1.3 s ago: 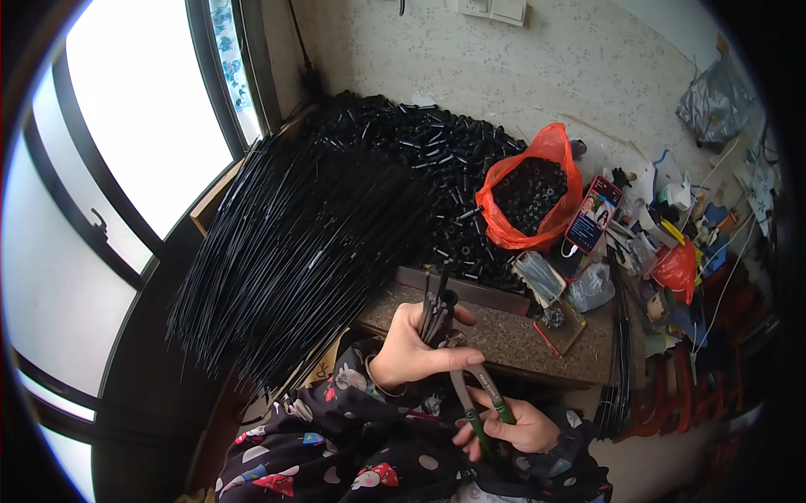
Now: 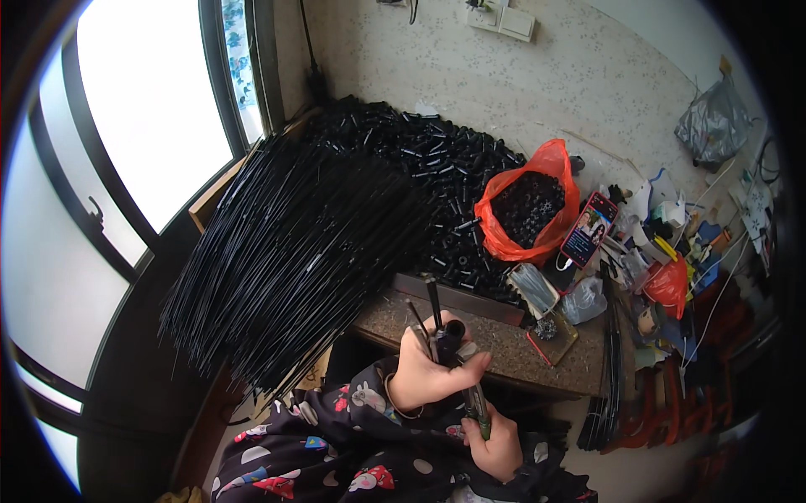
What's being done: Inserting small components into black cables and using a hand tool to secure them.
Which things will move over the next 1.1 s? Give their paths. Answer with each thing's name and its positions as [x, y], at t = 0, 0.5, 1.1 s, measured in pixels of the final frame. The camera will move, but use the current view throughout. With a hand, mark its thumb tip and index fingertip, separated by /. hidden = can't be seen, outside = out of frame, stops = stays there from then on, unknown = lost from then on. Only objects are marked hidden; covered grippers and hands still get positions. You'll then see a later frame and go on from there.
green-handled pliers: [475, 400] [507, 356] [525, 354]
bundle of black rods with plastic hub: [445, 342] [412, 355] [504, 380]
left hand: [488, 361]/[467, 344] [442, 368]/[425, 358] [368, 332]/[386, 342]
right hand: [464, 423]/[467, 394] [505, 374]/[522, 371] [648, 393]/[641, 353]

